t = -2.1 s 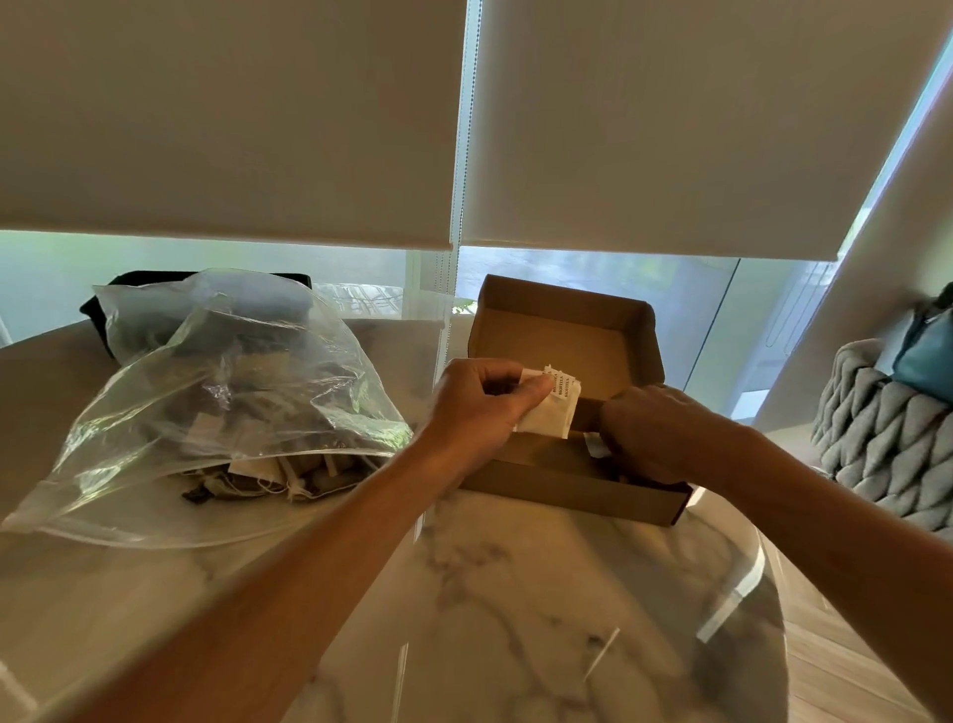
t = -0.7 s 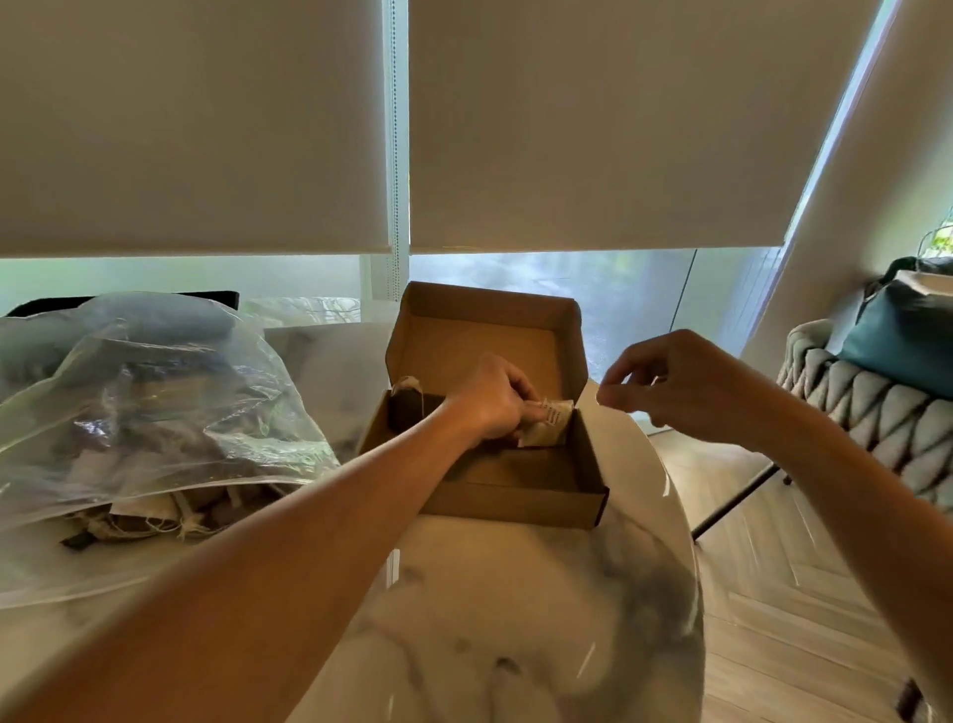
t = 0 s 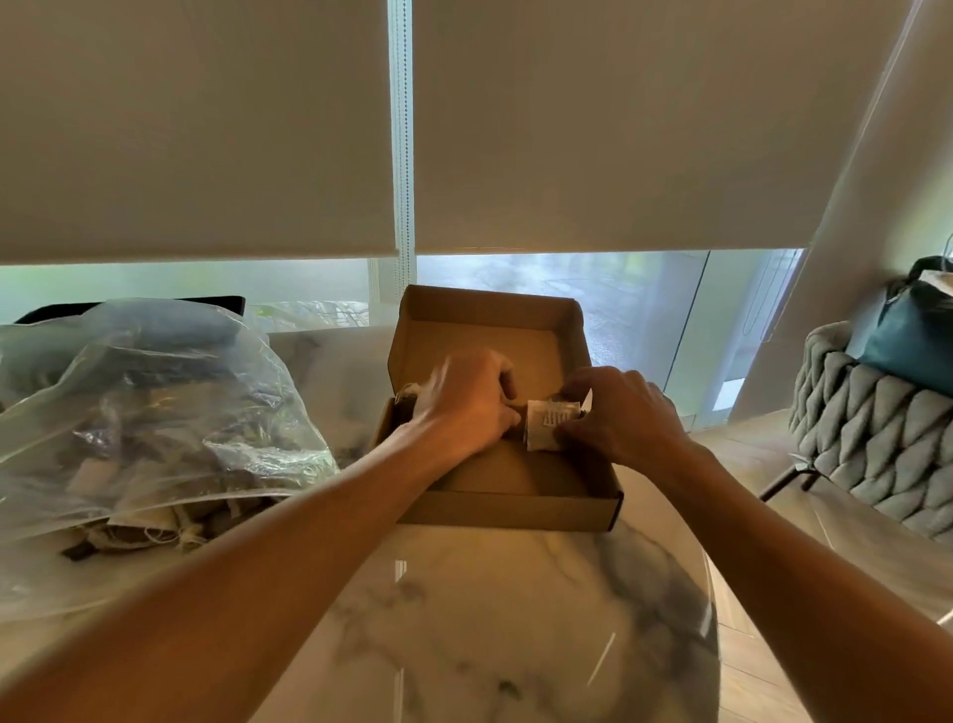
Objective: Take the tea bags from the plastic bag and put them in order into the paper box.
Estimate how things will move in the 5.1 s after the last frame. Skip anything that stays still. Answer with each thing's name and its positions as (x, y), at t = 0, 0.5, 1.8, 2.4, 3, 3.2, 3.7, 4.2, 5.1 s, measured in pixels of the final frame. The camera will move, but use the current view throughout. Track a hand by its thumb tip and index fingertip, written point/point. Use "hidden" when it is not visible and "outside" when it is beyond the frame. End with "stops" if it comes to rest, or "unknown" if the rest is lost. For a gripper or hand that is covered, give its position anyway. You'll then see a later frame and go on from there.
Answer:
white tea bag: (551, 425) hidden (526, 431) stops
brown tea bag: hidden hidden hidden outside outside (40, 501) (65, 553) (193, 433) (371, 434)
clear plastic zip bag: (149, 447) (149, 447) (66, 457) outside outside outside outside outside (21, 467)
left hand: (525, 409)/(516, 395) (312, 465)/(292, 441) outside/(22, 431) (157, 443)/(171, 425) (35, 349)/(90, 350) (96, 429)/(137, 417) (218, 459)/(220, 402) (203, 471)/(196, 450) (113, 460)/(167, 455)
right hand: (547, 429)/(555, 395) (442, 421)/(456, 392) (164, 513)/(156, 501) (161, 441)/(148, 452) (213, 492)/(197, 497) (289, 413)/(284, 380) (251, 453)/(227, 400) (294, 400)/(288, 386) (404, 420)/(396, 399)

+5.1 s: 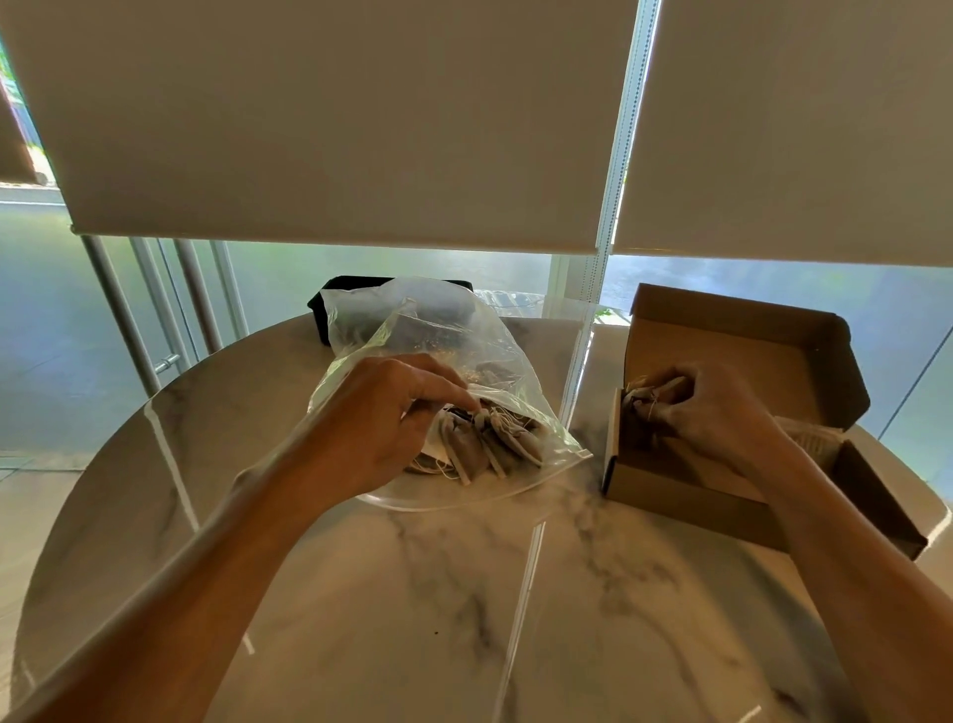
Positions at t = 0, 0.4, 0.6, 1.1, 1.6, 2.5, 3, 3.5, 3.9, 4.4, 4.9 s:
brown tea bag: (640, 417) (638, 414) (638, 417) (637, 408) (632, 407) (621, 404) (621, 404) hidden hidden hidden hidden
brown tea bag: hidden hidden hidden hidden hidden (481, 433) (458, 376) (454, 404) (493, 424) (653, 361) (640, 413)
clear plastic zip bag: (442, 388) (434, 387) (434, 384) (433, 385) (420, 383) (413, 375) (413, 375) (413, 375) (413, 375) (413, 375) (431, 382)
left hand: (441, 398)/(477, 402) (443, 404)/(479, 412) (440, 407)/(479, 414) (438, 407)/(480, 413) (409, 398)/(471, 376) (493, 389)/(492, 387) (433, 327)/(457, 336) (474, 356)/(468, 359) (505, 375)/(510, 380) (484, 435)/(482, 426) (475, 422)/(496, 399)
right hand: (642, 412)/(637, 390) (636, 429)/(652, 390) (641, 400)/(659, 395) (634, 434)/(650, 409) (515, 448)/(519, 458) (496, 448)/(487, 398) (475, 468)/(477, 484) (570, 386)/(556, 368) (492, 423)/(490, 412) (655, 359)/(656, 329) (635, 420)/(636, 389)

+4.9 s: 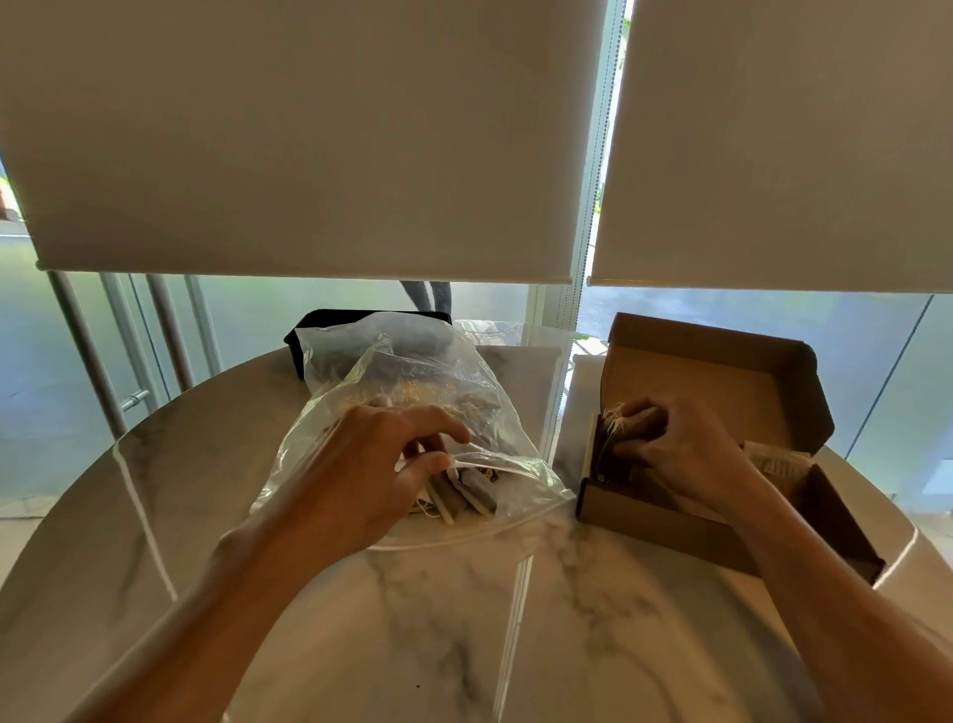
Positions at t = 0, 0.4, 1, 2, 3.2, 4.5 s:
brown tea bag: hidden hidden hidden (435, 490) (426, 385) (604, 401)
left hand: (456, 459)/(476, 436) (453, 463)/(473, 437) (391, 497)/(399, 503) (343, 504)/(400, 380) (435, 345)/(453, 352) (433, 469)/(450, 462)
right hand: (613, 450)/(613, 419) (611, 473)/(626, 435) (618, 437)/(642, 420) (460, 455)/(452, 439) (462, 511)/(461, 530) (613, 391)/(616, 358)

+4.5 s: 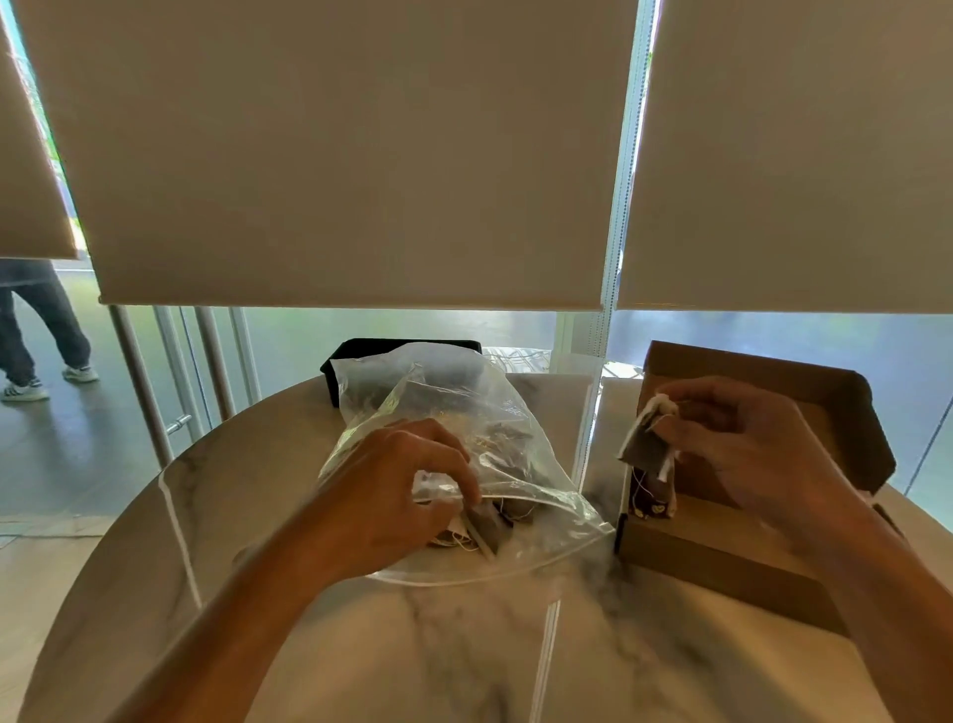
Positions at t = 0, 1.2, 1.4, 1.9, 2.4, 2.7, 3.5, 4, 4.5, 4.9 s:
brown tea bag: (648, 440) (651, 474) (653, 479) (634, 484) (634, 484) (634, 484) (634, 484) (634, 484) hidden hidden
brown tea bag: hidden hidden hidden hidden (461, 516) (482, 511) (448, 501) (418, 473) (444, 522) (538, 479)
left hand: (469, 503)/(486, 497) (458, 494)/(493, 498) (458, 497)/(490, 499) (397, 519)/(456, 498) (381, 530)/(457, 414) (383, 529)/(452, 414) (488, 458)/(495, 445) (453, 421)/(469, 429) (487, 445)/(493, 463) (482, 466)/(495, 453)
right hand: (653, 424)/(654, 391) (646, 499)/(659, 464) (654, 507)/(672, 471) (641, 456)/(646, 449) (458, 519)/(461, 507) (494, 507)/(482, 504) (502, 509)/(492, 511) (444, 605)/(440, 613) (494, 513)/(483, 501) (553, 454)/(550, 412)

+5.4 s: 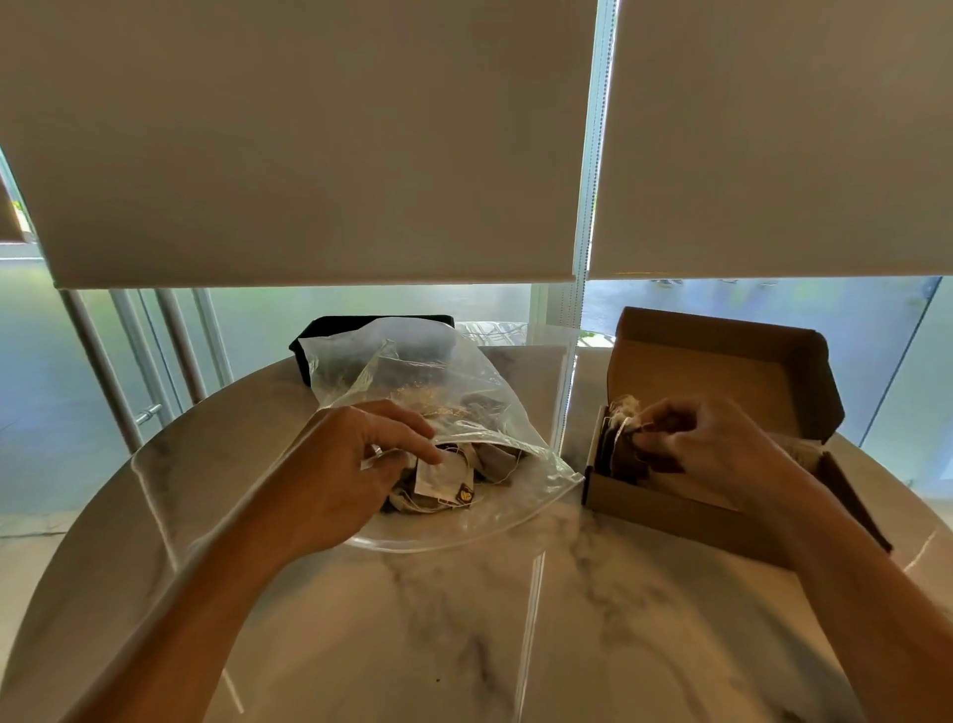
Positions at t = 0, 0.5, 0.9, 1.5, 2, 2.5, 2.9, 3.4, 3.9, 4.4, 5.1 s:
white tea bag: (441, 476) (441, 476) (441, 476) (441, 476) (423, 475) (425, 467) (420, 480) (408, 449) (448, 432) (650, 431) (794, 469)
clear plastic zip bag: (429, 429) (429, 429) (429, 429) (429, 429) (419, 419) (403, 423) (409, 431) stops
left hand: (408, 450)/(448, 460) (408, 452)/(451, 462) (408, 453)/(448, 464) (398, 458)/(433, 469) (375, 448)/(435, 410) (424, 463)/(442, 412) (438, 446)/(441, 445) (413, 413)/(420, 428) (456, 389)/(459, 397) (628, 395)/(633, 403) (506, 469)/(510, 468)
right hand: (632, 442)/(628, 429) (622, 451)/(633, 439) (627, 476)/(640, 468) (615, 427)/(634, 417) (392, 486)/(411, 467) (439, 463)/(430, 465) (424, 495)/(419, 481) (525, 488)/(515, 502) (636, 510)/(627, 505) (650, 398)/(648, 399) (801, 448)/(781, 440)

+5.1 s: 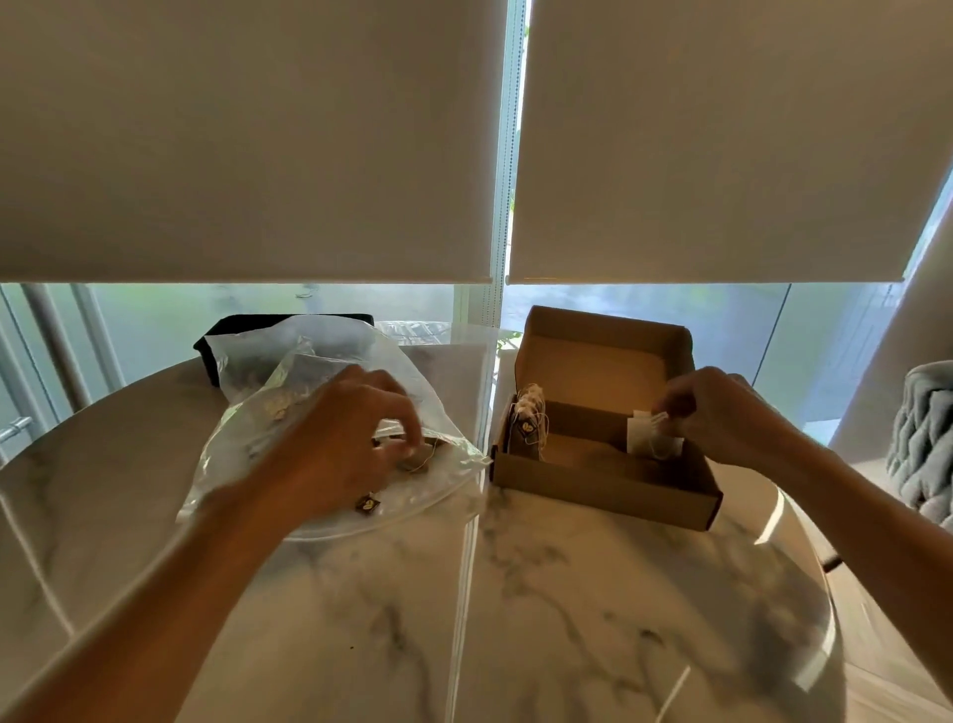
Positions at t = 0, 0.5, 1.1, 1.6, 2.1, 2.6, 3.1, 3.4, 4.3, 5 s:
brown tea bag: hidden hidden hidden (343, 481) (347, 481) (359, 474) (335, 472) (313, 459) (528, 400) (523, 418)
left hand: (417, 452)/(420, 451) (356, 449)/(387, 450) (305, 486)/(326, 496) (250, 475)/(318, 400) (257, 483)/(310, 375) (282, 493)/(324, 385) (381, 465)/(377, 447) (337, 425)/(341, 403) (306, 472)/(333, 465) (276, 494)/(313, 463)
right hand: (665, 422)/(650, 416) (669, 419)/(665, 410) (662, 423)/(658, 396) (374, 501)/(372, 500) (366, 503)/(371, 506) (368, 331)/(380, 342) (363, 310)/(373, 316) (425, 333)/(434, 334) (528, 401)/(527, 397) (510, 437)/(520, 437)

